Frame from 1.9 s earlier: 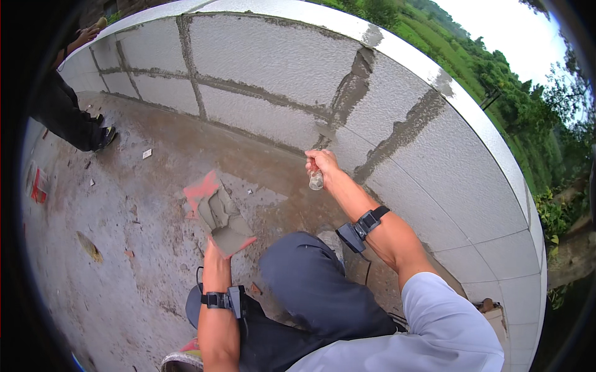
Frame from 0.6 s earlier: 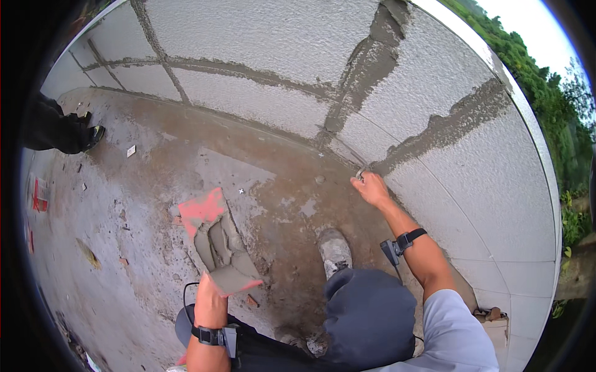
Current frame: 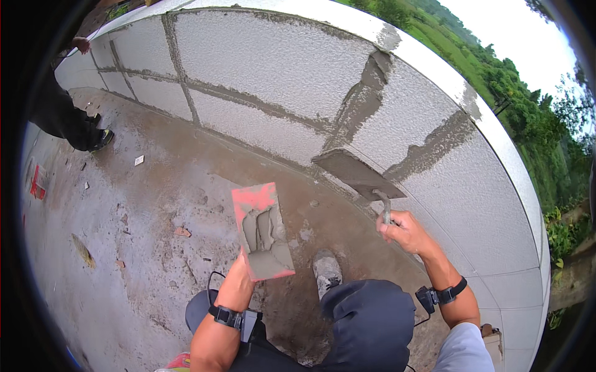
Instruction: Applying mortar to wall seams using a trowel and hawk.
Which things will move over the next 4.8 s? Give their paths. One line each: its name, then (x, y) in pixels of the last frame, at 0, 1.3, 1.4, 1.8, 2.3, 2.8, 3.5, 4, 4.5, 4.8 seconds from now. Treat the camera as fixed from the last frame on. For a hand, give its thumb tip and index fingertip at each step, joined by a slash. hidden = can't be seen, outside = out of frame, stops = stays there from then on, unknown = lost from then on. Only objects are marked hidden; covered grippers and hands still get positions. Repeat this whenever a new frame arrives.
red hawk with yellow handle: (263, 232) (259, 237) (258, 238) (276, 231) (267, 226) (260, 219) (267, 225) (301, 241) (270, 232) (263, 228)
metal trowel with red handle: (365, 180) (434, 103) (428, 109) (312, 226) (330, 223) (314, 265) (314, 255) (343, 264) (308, 239) (336, 205)
left hand: (259, 226)/(272, 222) (268, 231)/(279, 226) (273, 237)/(281, 230) (282, 232)/(295, 236) (255, 213)/(271, 211) (245, 203)/(262, 198) (244, 206)/(260, 197) (269, 227)/(264, 225) (266, 216)/(283, 212) (257, 212)/(270, 209)
right hand: (386, 224)/(386, 227) (430, 162)/(435, 169) (424, 169)/(428, 174) (361, 249)/(366, 268) (359, 257)/(367, 254) (344, 265)/(357, 256) (340, 250)/(351, 242) (343, 233)/(355, 221) (339, 247)/(347, 267) (363, 247)/(370, 255)

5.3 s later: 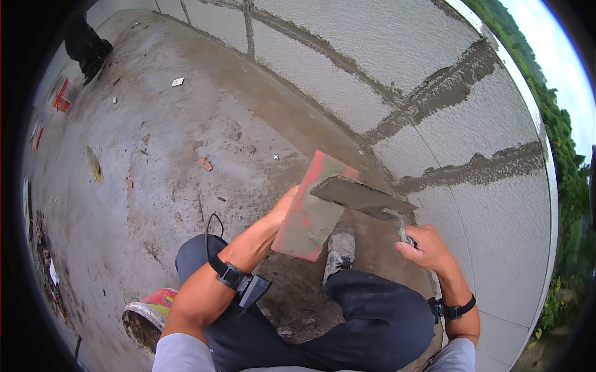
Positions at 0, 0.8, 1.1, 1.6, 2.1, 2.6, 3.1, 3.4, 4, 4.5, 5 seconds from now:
red hawk with yellow handle: (314, 206) (305, 214) (306, 213) (309, 216) (309, 215) (315, 220) (277, 184) (271, 186) (289, 190) (297, 193) (301, 185)
metal trowel with red handle: (371, 202) (417, 156) (426, 151) (443, 166) (454, 184) (337, 203) (402, 167) (414, 160) (443, 220) (396, 184) (414, 202)
left hand: (315, 168)/(342, 179) (308, 184)/(325, 192) (309, 188)/(325, 193) (315, 185)/(332, 189) (313, 182)/(331, 186) (325, 192)/(342, 199) (283, 159)/(294, 159) (286, 166)/(292, 156) (293, 165)/(311, 170) (305, 167)/(318, 171) (306, 161)/(319, 167)
right hand: (396, 247)/(409, 245) (413, 195)/(425, 197) (417, 189)/(427, 194) (432, 204)/(439, 211) (441, 221)/(448, 228) (381, 237)/(378, 253) (390, 208)/(389, 206) (394, 190)/(397, 192) (419, 246)/(422, 246) (375, 222)/(384, 216) (390, 232)/(395, 231)

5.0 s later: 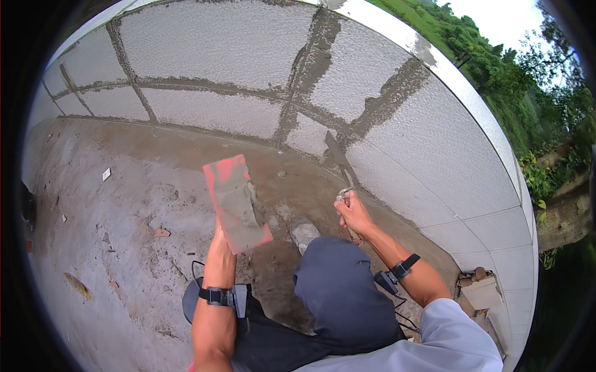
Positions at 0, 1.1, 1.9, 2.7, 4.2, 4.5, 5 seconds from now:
red hawk with yellow handle: (237, 204) (324, 198) (349, 215) (341, 223) (342, 212) (349, 221) (345, 225)
metal trowel with red handle: (344, 167) (366, 216) (393, 208) (385, 154) (382, 216) (386, 208) (411, 180)
left hand: (232, 184)/(244, 183) (326, 180)/(335, 172) (347, 201)/(355, 204) (342, 209)/(349, 214) (339, 198)/(346, 202) (350, 206)/(357, 208) (346, 211)/(351, 214)
right hand: (337, 202)/(342, 199) (401, 235)/(407, 246) (421, 255)/(425, 247) (392, 190)/(400, 189) (410, 253)/(412, 247) (401, 243)/(408, 238) (417, 210)/(424, 210)

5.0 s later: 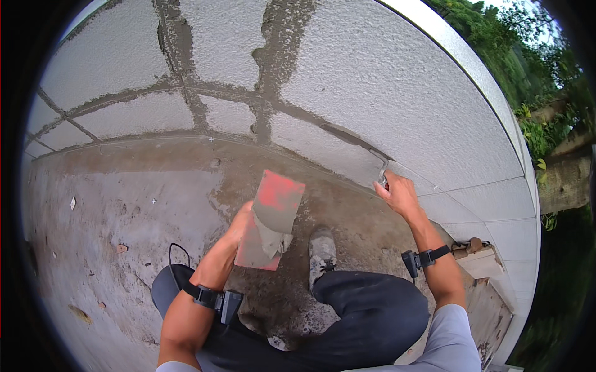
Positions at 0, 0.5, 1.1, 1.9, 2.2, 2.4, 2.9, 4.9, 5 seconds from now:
red hawk with yellow handle: (270, 220) (268, 221) (253, 226) (284, 220) (253, 203) (267, 206) (257, 211) (378, 231) (382, 231)
metal trowel with red handle: (366, 146) (390, 157) (417, 177) (311, 204) (404, 230) (457, 202) (458, 196) (411, 230) (416, 228)
left hand: (268, 203)/(277, 205) (266, 202)/(278, 204) (269, 208)/(280, 213) (285, 220)/(298, 223) (234, 238)/(246, 230) (245, 232)/(260, 219) (242, 243)/(255, 227) (393, 213)/(398, 214) (391, 216)/(395, 217)
right hand: (377, 185)/(388, 183) (399, 193)/(408, 193) (422, 210)/(429, 210) (358, 233)/(355, 242) (421, 257)/(429, 253) (471, 230)/(479, 224) (485, 217)/(487, 218) (423, 264)/(436, 256) (425, 263)/(436, 257)

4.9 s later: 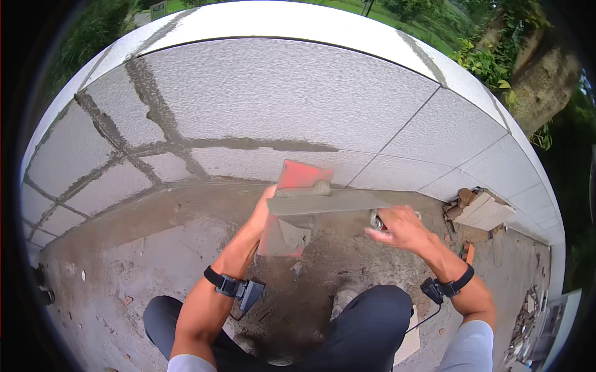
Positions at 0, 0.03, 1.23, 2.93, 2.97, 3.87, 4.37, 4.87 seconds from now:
red hawk with yellow handle: (294, 210) (306, 211) (187, 257) (115, 272) (114, 270) (238, 187) (180, 177) (173, 174)
metal trowel with red handle: (341, 202) (352, 200) (367, 161) (243, 157) (239, 154) (249, 133) (307, 129) (258, 95)
left hand: (300, 189)/(312, 189) (308, 194)/(318, 195) (213, 296)/(204, 283) (149, 324)/(142, 305) (149, 324)/(143, 305) (216, 135)/(244, 117) (216, 188)/(192, 153) (166, 176)/(204, 147)
right hand: (370, 233)/(385, 221) (376, 232)/(390, 222) (379, 183)/(387, 180) (269, 168)/(275, 156) (263, 167)/(270, 154) (344, 153)/(353, 196) (378, 154)/(379, 162) (375, 121)/(360, 90)

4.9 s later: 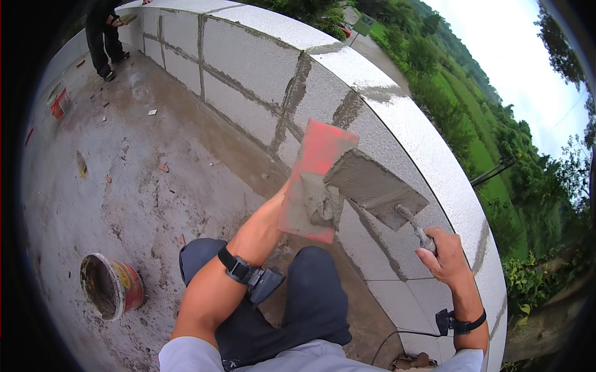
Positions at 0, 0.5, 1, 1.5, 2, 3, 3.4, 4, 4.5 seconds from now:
red hawk with yellow handle: (315, 181) (333, 199) (348, 211) (348, 210) (350, 214) (349, 213) (348, 215) (345, 217) (349, 221)
metal trowel with red handle: (384, 193) (408, 130) (395, 117) (410, 115) (403, 129) (411, 140) (417, 140) (414, 134) (429, 158)
left hand: (323, 186)/(335, 183) (333, 177)/(348, 185) (350, 193)/(360, 199) (351, 195)/(360, 202) (354, 198)/(363, 203) (352, 198)/(360, 204) (351, 199)/(359, 207) (347, 204)/(355, 208) (352, 208)/(360, 212)
right hand: (416, 252)/(424, 234) (427, 184)/(434, 181) (411, 142)/(423, 149) (423, 144)/(436, 147) (421, 156)/(428, 160) (430, 170)/(436, 175) (436, 174)/(444, 178) (434, 165)/(441, 171) (451, 191)/(455, 196)

